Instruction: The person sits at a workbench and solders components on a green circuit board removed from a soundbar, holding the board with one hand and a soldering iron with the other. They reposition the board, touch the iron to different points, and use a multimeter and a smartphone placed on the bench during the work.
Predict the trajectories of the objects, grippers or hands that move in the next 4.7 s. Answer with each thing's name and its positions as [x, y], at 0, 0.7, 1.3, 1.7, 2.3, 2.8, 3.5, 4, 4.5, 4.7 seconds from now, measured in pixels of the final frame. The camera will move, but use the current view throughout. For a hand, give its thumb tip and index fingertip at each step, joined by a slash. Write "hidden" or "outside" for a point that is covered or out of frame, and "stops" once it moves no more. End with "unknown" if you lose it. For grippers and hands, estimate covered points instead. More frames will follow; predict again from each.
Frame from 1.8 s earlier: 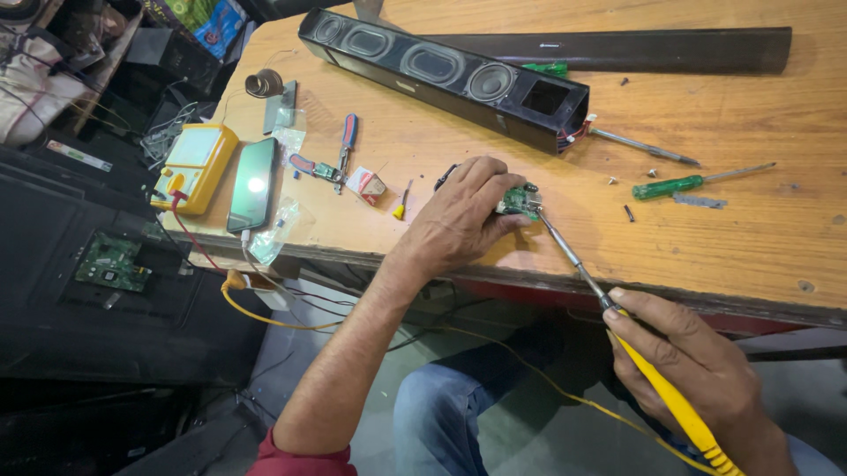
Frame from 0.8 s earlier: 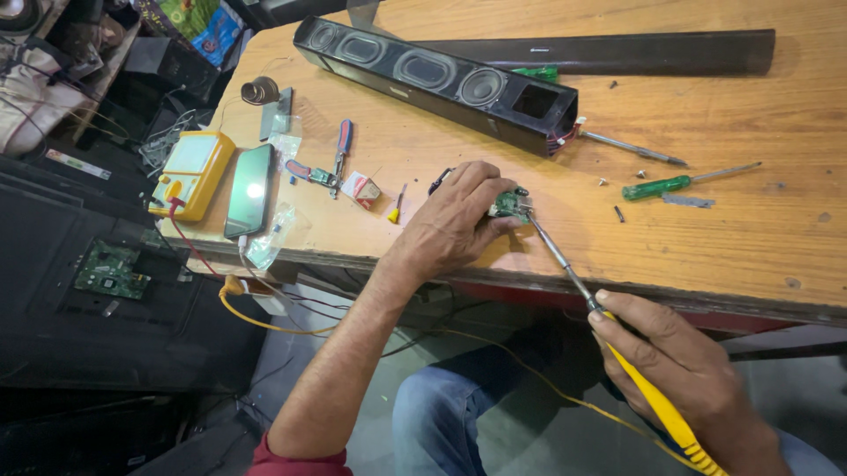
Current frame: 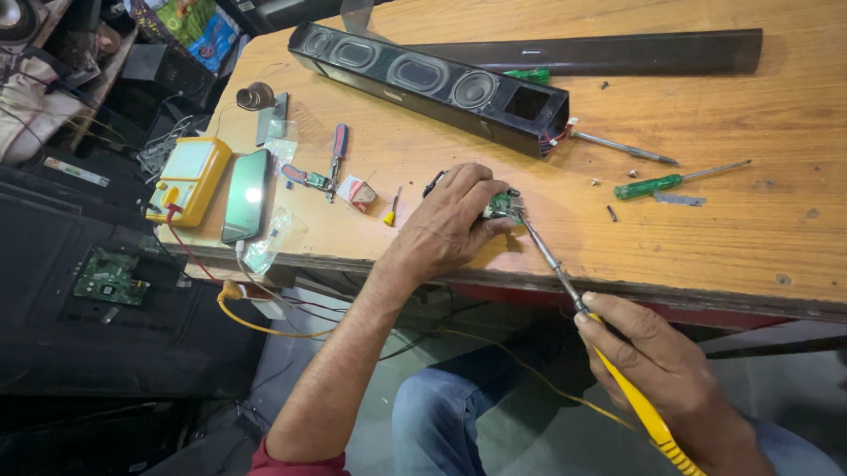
yellow soldering iron: [611, 366] [613, 356] [577, 361] [572, 362] [594, 358] [570, 362] [676, 340] [723, 283] [686, 254] [685, 253]
left hand: [509, 227]/[504, 188] [507, 233]/[504, 191] [507, 232]/[500, 191] [507, 232]/[498, 190] [506, 231]/[499, 190] [506, 230]/[497, 188] [502, 230]/[502, 184] [492, 236]/[500, 184] [496, 242]/[492, 178] [495, 243]/[492, 180]
right hand: [599, 355]/[583, 321] [593, 335]/[591, 311] [567, 345]/[564, 324] [561, 347]/[561, 325] [574, 343]/[575, 317] [556, 349]/[557, 325] [663, 332]/[668, 305] [700, 264]/[679, 261] [668, 234]/[656, 239] [668, 235]/[656, 240]

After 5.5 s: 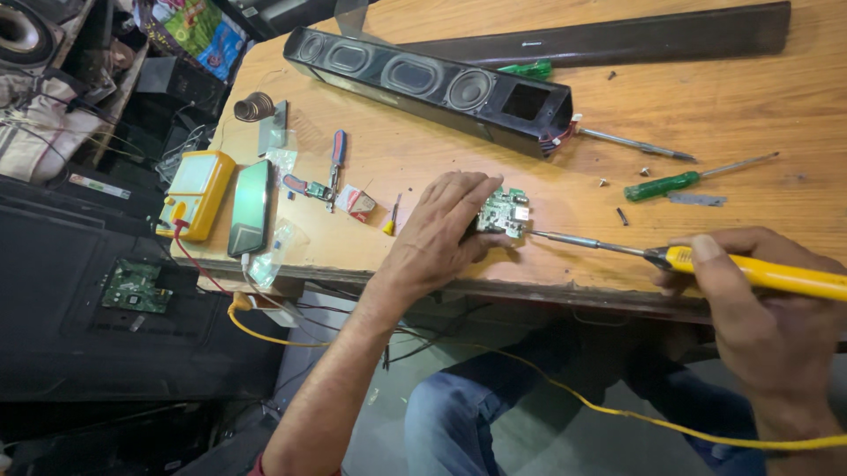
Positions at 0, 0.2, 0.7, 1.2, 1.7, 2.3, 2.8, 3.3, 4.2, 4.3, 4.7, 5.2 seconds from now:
small green circuit board: [504, 213] [504, 210] [503, 167] [500, 167] [487, 160] [491, 162] [493, 162] [492, 164] [492, 164] [491, 165] [493, 167] [510, 175]
yellow soldering iron: [715, 264] [724, 282] [696, 306] [685, 277] [714, 243] [674, 266] [621, 267] [612, 263] [605, 264] [606, 264] [713, 263] [714, 224]
left hand: [506, 244]/[496, 177] [504, 234]/[496, 177] [500, 183]/[491, 143] [495, 166]/[496, 142] [468, 150]/[486, 137] [477, 183]/[487, 142] [478, 181]/[487, 144] [479, 183]/[486, 145] [477, 184]/[483, 147] [477, 184]/[485, 147] [472, 186]/[489, 149] [486, 186]/[507, 160]
right hand: [702, 242]/[686, 250] [710, 259]/[694, 257] [671, 295]/[684, 270] [659, 264]/[671, 243] [713, 222]/[692, 223] [644, 255]/[652, 242] [587, 257]/[602, 237] [576, 255]/[594, 230] [572, 257]/[588, 233] [578, 256]/[592, 238] [710, 264]/[698, 253] [724, 240]/[737, 202]

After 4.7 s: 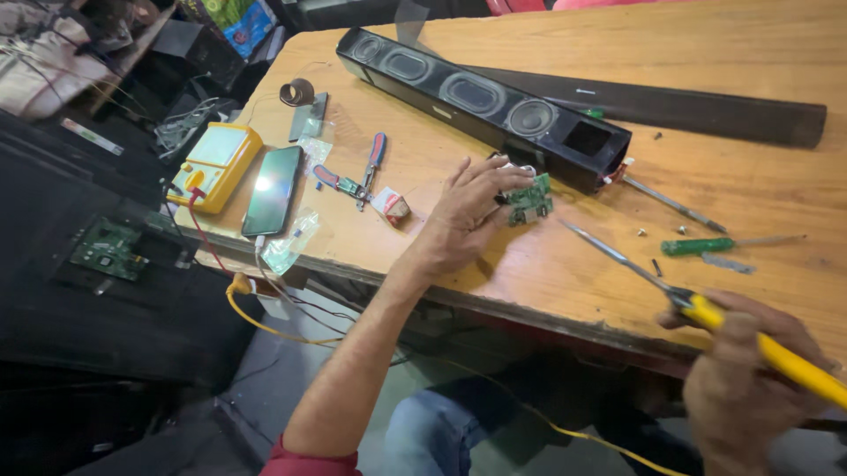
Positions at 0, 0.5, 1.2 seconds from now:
small green circuit board: [528, 200] [544, 211] [531, 214]
yellow soldering iron: [735, 331] [748, 294] [576, 211]
left hand: [502, 214]/[528, 182] [517, 217]/[545, 197] [506, 194]/[497, 164]
right hand: [734, 330]/[718, 318] [759, 311]/[771, 277] [551, 234]/[545, 206]

